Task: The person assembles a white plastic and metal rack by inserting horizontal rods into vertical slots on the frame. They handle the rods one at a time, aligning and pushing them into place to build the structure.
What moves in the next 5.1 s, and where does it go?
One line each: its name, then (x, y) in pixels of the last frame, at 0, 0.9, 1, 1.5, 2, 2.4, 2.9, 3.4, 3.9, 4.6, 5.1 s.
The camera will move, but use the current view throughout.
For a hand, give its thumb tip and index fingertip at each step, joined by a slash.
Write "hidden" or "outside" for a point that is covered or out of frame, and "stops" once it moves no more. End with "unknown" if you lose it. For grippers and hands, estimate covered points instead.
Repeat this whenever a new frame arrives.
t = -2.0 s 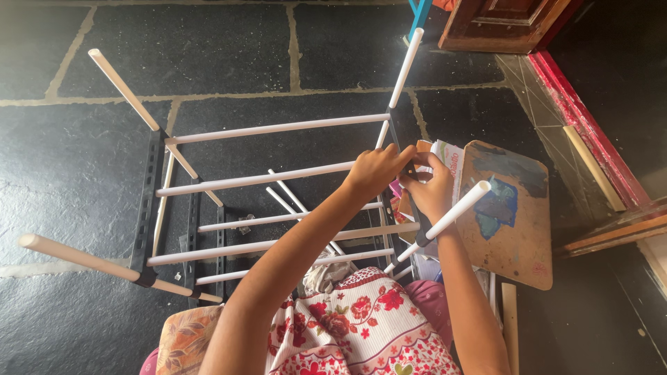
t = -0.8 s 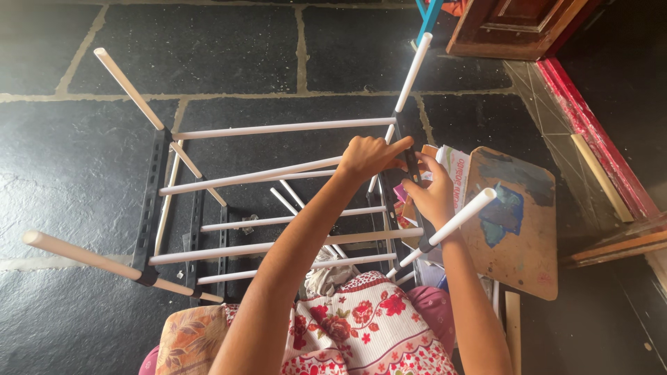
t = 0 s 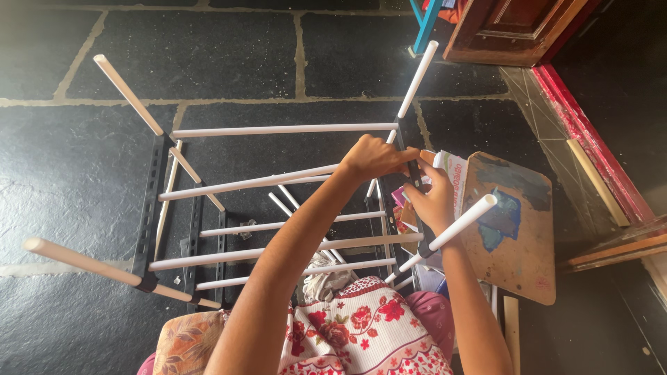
white and black rack frame: (279, 206) (278, 206) (278, 206) (279, 205) (277, 207) (278, 204) (274, 207) (275, 206) (276, 205) (293, 213) (271, 214)
white plastic rod: (282, 177) (281, 175) (280, 175) (282, 173) (275, 186) (278, 185) (277, 190) (277, 191) (278, 190) (290, 192) (267, 198)
left hand: (409, 172)/(410, 151) (403, 176)/(402, 141) (402, 176)/(402, 140) (401, 148)/(394, 136) (392, 166)/(395, 154) (396, 172)/(393, 166) (391, 178)/(383, 176) (393, 181)/(383, 177) (392, 181)/(381, 181) (361, 191)/(357, 182) (88, 328)/(83, 330)
right hand: (407, 186)/(415, 158) (406, 184)/(415, 157) (406, 184)/(415, 157) (406, 184)/(415, 157) (407, 181)/(414, 154) (408, 184)/(415, 155) (403, 182)/(416, 159) (406, 183)/(418, 160) (409, 183)/(420, 162) (453, 170)/(424, 173) (352, 235)/(365, 211)

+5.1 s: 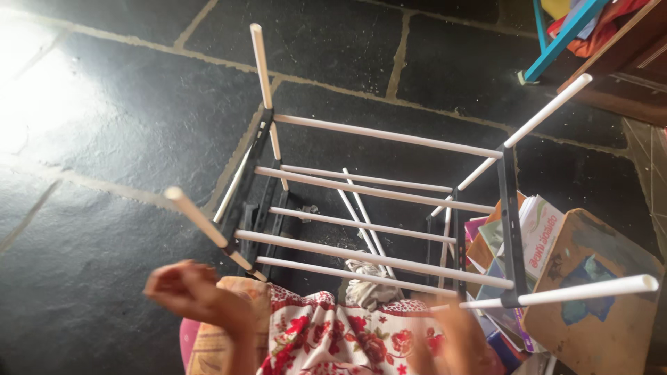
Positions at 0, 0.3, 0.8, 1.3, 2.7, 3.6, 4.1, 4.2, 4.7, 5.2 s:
white and black rack frame: (373, 208) (375, 211) (378, 203) (371, 201) (399, 216) stops
white plastic rod: (373, 192) (382, 191) (383, 195) (397, 207) (390, 181) (377, 192) (384, 196) (384, 202) (385, 210) (393, 179)
white plastic rod: (367, 179) (367, 179) (367, 179) (367, 179) (367, 179) (377, 170) (381, 186) (380, 201) (366, 216) (366, 216)
left hand: (190, 264)/(186, 264) (249, 145)/(255, 151) (275, 145)/(275, 156) (266, 141)/(271, 152) (291, 170)/(291, 163) stops
right hand: (455, 254)/(474, 234) (296, 175)/(302, 157) (274, 168)/(288, 187) (320, 167)/(334, 173) (301, 161)/(311, 171) (303, 164)/(310, 175) (324, 174)/(329, 176) (320, 177)/(325, 179) (301, 176)/(309, 177) (313, 167)/(314, 173)

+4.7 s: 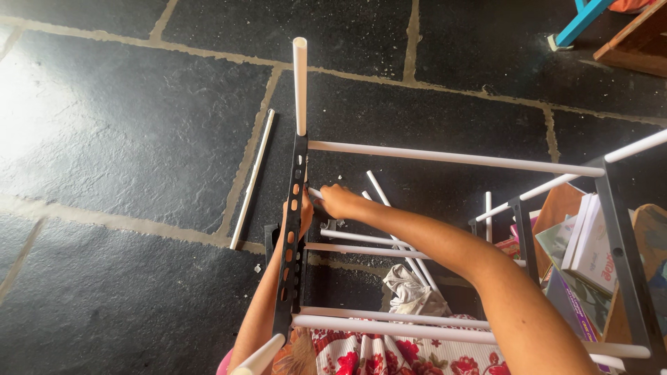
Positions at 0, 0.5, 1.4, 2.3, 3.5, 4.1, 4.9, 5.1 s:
white and black rack frame: (442, 250) (442, 252) (399, 240) (407, 244) (376, 248) (377, 248) (378, 248) (380, 254)
white plastic rod: (417, 232) (424, 197) (400, 191) (422, 212) (397, 197) (391, 198) stops
white plastic rod: (415, 254) (415, 254) (415, 254) (419, 269) (425, 260) stops
left hand: (304, 197)/(303, 185) (305, 196)/(303, 185) (290, 183)/(295, 181) (425, 293)/(435, 274) (479, 208)/(472, 204) (480, 211)/(467, 210) (490, 211)/(474, 207) (497, 211)/(479, 213)
right hand: (316, 202)/(324, 201) (329, 191)/(330, 196) (391, 195)/(403, 189) (514, 269)/(530, 256) (499, 217)/(511, 205) (499, 217)/(513, 205) (501, 218)/(516, 205) (500, 217)/(509, 208)

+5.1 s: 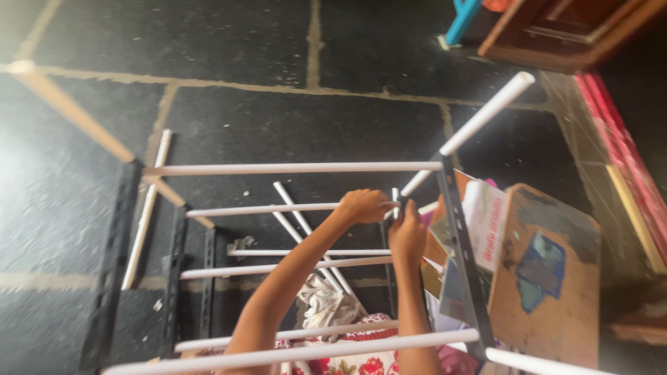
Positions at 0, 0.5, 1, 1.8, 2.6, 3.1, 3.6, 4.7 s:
white and black rack frame: (292, 260) (315, 252) (311, 254) (316, 251) (316, 253) (321, 252) (321, 252) (302, 252)
white plastic rod: (292, 208) (301, 205) (304, 212) (303, 207) (299, 212) (304, 208) (307, 207) (305, 202)
left hand: (396, 206)/(384, 210) (360, 201)/(350, 197) (338, 205)/(334, 209) (339, 201)/(331, 205) (255, 211)/(259, 209) (197, 221)/(185, 206) (200, 220)/(187, 203) (209, 211)/(202, 194)
right hand: (399, 213)/(407, 203) (405, 216)/(417, 204) (404, 215)/(417, 203) (400, 213)/(419, 201) (261, 217)/(253, 197) (245, 212)/(245, 202) (245, 211)/(248, 204) (239, 206)/(241, 201)

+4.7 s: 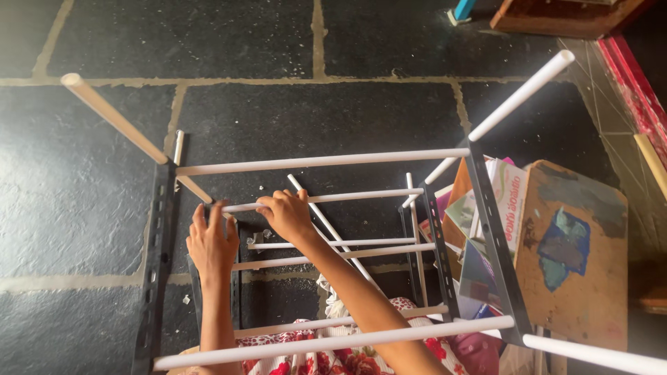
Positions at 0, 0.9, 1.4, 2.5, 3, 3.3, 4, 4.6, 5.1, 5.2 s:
white and black rack frame: (325, 250) (319, 253) (330, 249) (350, 248) (349, 251) (350, 252) (358, 246) (362, 249) stops
white plastic rod: (322, 199) (321, 202) (318, 200) (333, 204) (332, 204) (341, 204) (344, 291) stops
white plastic rod: (331, 256) (331, 256) (331, 256) (331, 256) (331, 256) (331, 256) (331, 278) (342, 281) stops
left hand: (228, 218)/(220, 202) (225, 215)/(227, 208) (214, 218)/(219, 206) (225, 211)/(228, 204) (224, 208)/(224, 202) (232, 214)/(223, 201) (216, 263)/(222, 266) (220, 264)/(228, 266) (219, 267)/(227, 271) (219, 268)/(228, 273)
right hand: (257, 209)/(259, 204) (344, 201)/(350, 187) (319, 203)/(340, 209) (300, 210)/(320, 207) (290, 201)/(322, 211) (300, 218)/(328, 217) (262, 282)/(271, 264) (259, 273)/(290, 279) stops

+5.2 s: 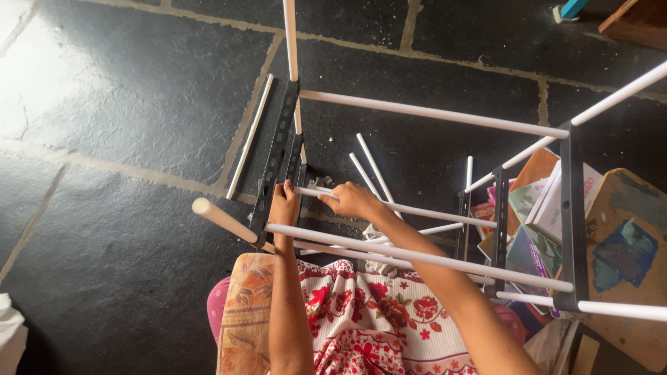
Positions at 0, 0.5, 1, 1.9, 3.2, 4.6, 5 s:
white and black rack frame: (409, 200) (405, 201) (403, 198) (385, 193) stops
white plastic rod: (396, 207) (394, 207) (394, 204) (386, 198) (378, 205) (390, 168) (392, 158)
left hand: (286, 182)/(290, 192) (285, 182)/(287, 190) (287, 182)/(289, 191) (283, 177)/(281, 183) stops
right hand: (321, 197)/(342, 209) (318, 199)/(336, 203) (295, 189)/(316, 202) (290, 191)/(309, 198) (291, 205)/(299, 203) (298, 178)/(313, 181) (297, 170)/(314, 174)

